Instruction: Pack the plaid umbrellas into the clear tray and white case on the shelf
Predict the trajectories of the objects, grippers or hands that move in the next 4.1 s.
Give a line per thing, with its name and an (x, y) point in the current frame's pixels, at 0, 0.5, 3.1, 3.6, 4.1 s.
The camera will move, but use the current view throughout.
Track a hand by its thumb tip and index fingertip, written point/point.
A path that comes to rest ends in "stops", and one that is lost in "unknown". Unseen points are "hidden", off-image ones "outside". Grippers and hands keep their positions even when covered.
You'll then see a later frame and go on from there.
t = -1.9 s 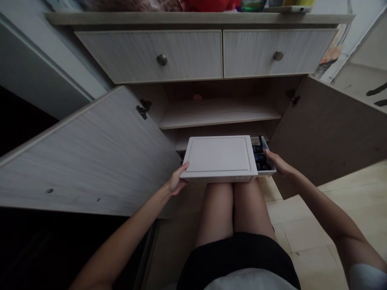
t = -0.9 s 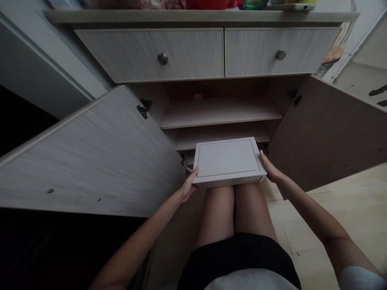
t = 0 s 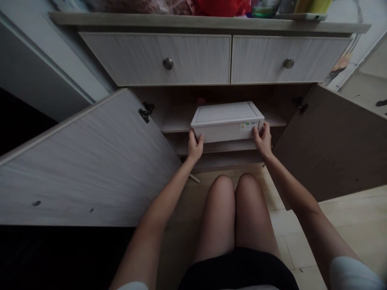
white plastic case: (227, 122) (228, 114) (226, 105) stops
light wood cabinet door: (102, 168) (102, 168) (102, 168) (107, 171) (169, 140)
left hand: (204, 132)/(196, 125) (209, 121)/(203, 114) unknown
right hand: (254, 128)/(257, 121) (249, 117)/(251, 113) unknown

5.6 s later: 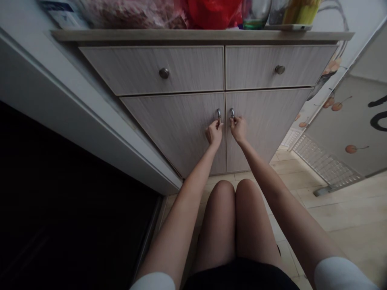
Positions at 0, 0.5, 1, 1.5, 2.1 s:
left hand: (222, 124)/(222, 123) (219, 154)/(217, 152) (206, 149)/(205, 135) (218, 154)/(217, 144) (222, 125)/(217, 120)
right hand: (231, 118)/(230, 121) (234, 147)/(233, 146) (245, 145)/(244, 127) (243, 149)/(244, 136) (234, 119)/(235, 116)

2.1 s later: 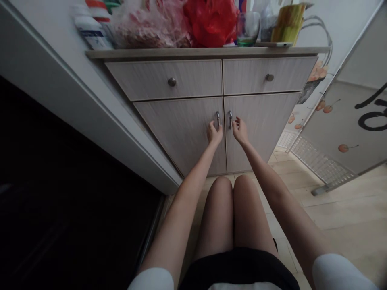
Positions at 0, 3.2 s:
left hand: (220, 126)/(216, 122) (201, 123)/(205, 129)
right hand: (231, 121)/(232, 118) (247, 118)/(240, 124)

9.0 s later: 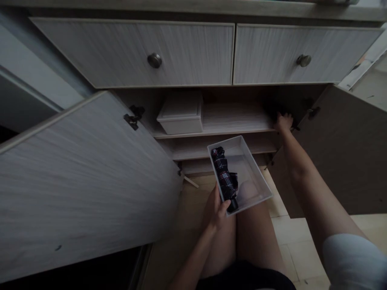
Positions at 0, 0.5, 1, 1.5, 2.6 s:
clear plastic tray: hidden (240, 176) (237, 176) (238, 175) (239, 160)
folded purple plaid umbrella: hidden (226, 179) (248, 135) (271, 116) (274, 117)
right hand: (275, 122)/(277, 113) (222, 187)/(224, 169) (247, 126)/(246, 118) (266, 121)/(268, 112) (265, 179)/(266, 167)

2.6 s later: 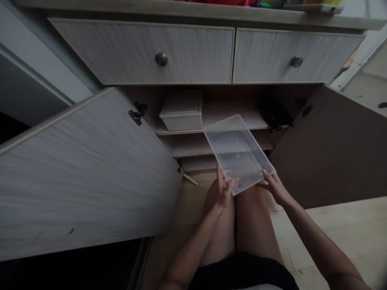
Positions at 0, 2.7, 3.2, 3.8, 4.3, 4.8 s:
clear plastic tray: (238, 154) (232, 116) stops
light wood cabinet door: (92, 176) (92, 176) (92, 176) (130, 169) (177, 145) (183, 135)
light wood cabinet door: (334, 147) (334, 147) (334, 147) (316, 155) (276, 141) (270, 131)
left hand: (231, 178)/(224, 165) (172, 141)/(163, 138) unknown
right hand: (262, 171)/(263, 161) (258, 127)/(263, 119) unknown

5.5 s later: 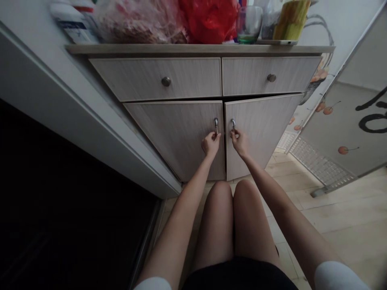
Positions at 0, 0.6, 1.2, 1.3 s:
light wood cabinet door: (260, 135) (266, 139) (311, 150) (317, 151)
right hand: (231, 130)/(230, 131) (246, 145)/(245, 146) (336, 174)/(334, 179) (354, 174)/(346, 181)

